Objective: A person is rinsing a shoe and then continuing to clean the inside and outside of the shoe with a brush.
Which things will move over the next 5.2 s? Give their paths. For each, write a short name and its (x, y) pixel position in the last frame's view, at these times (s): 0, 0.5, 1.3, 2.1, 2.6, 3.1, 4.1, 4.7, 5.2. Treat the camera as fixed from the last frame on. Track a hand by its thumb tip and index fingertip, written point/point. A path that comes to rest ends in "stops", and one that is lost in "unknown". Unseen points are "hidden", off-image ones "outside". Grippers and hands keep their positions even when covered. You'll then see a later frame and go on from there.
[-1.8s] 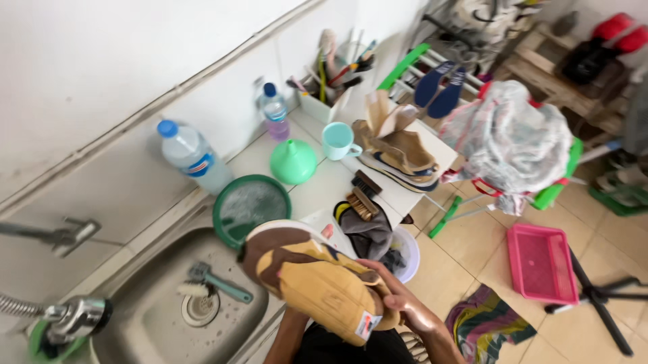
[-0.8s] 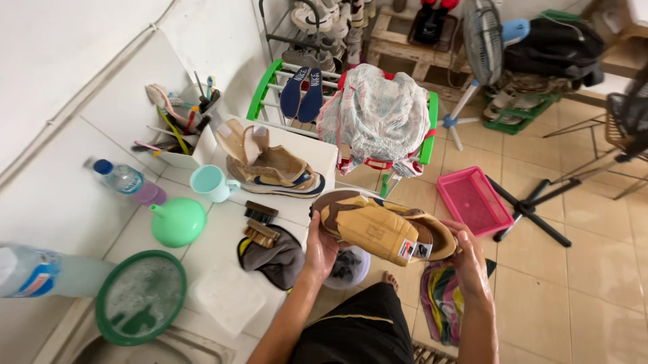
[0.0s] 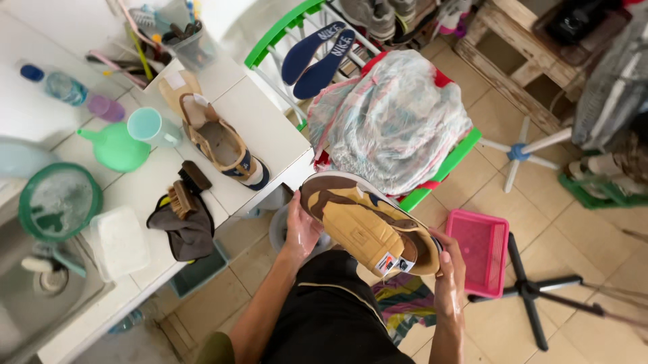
tan and brown sneaker: (369, 226) (362, 177) (298, 24) (300, 35) (292, 35) stops
tan and brown sneaker: (221, 144) (221, 144) (221, 144) (221, 144) (221, 144) (221, 144) (235, 202) (178, 251) (174, 225)
left hand: (302, 200)/(326, 195) (290, 169)/(309, 156) (248, 50)/(246, 48) (269, 42)/(254, 58) (313, 132)/(311, 127) (292, 194)/(259, 174) (190, 242)/(227, 213) (128, 297)/(148, 261) (94, 247)/(133, 230)
right hand: (447, 259)/(433, 240) (453, 178)/(435, 162) outside outside (299, 124)/(300, 125) (287, 195)/(278, 182) (257, 286)/(253, 272) (190, 310)/(174, 286) (115, 262)/(130, 255)

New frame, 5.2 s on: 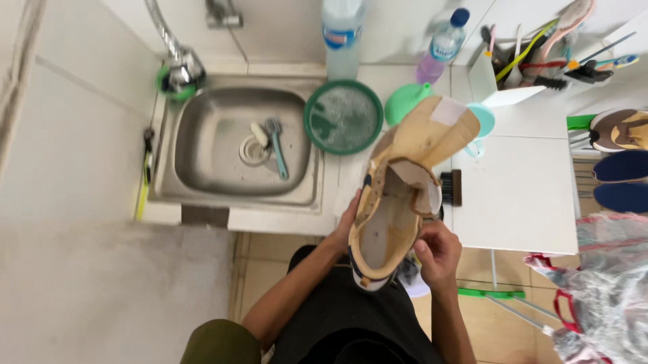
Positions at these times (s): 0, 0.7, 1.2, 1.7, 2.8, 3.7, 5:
tan and brown sneaker: (395, 202) (415, 190) (414, 198) (346, 197) (249, 194) (247, 107) (238, 134)
left hand: (360, 184)/(388, 192) (394, 161)/(424, 183) (391, 168)/(417, 188) (310, 174)/(338, 186) (72, 119)/(107, 125) (178, 135)/(206, 123) (149, 171)/(140, 123)
right hand: (420, 244)/(418, 238) (439, 203)/(440, 209) (436, 220)/(457, 214) (313, 263)/(315, 231) (259, 196)/(242, 190) (206, 132)/(211, 111) (237, 172)/(230, 164)

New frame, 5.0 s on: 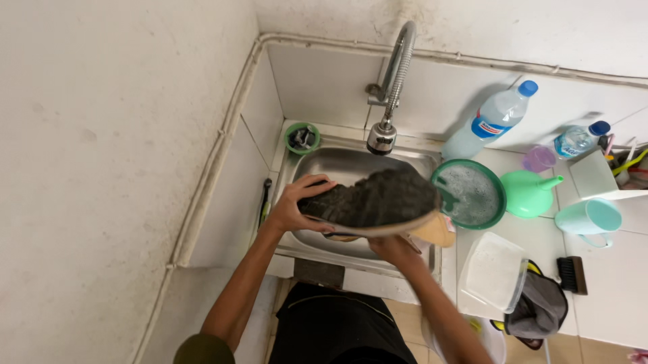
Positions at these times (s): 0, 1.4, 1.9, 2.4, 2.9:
tan and brown sneaker: (373, 205) (398, 225) (466, 234) (461, 231) (395, 221)
wooden brush with tan bristles: hidden (446, 285) (569, 302) (548, 291) (548, 291)
left hand: (339, 239)/(345, 194) (379, 250)/(381, 223) (434, 236)/(454, 250) (427, 246)/(443, 243) (370, 243)/(378, 234)
right hand: (368, 242)/(361, 233) (439, 304)/(445, 276) (569, 312)/(548, 315) (532, 312)/(543, 309) (505, 282)/(494, 240)

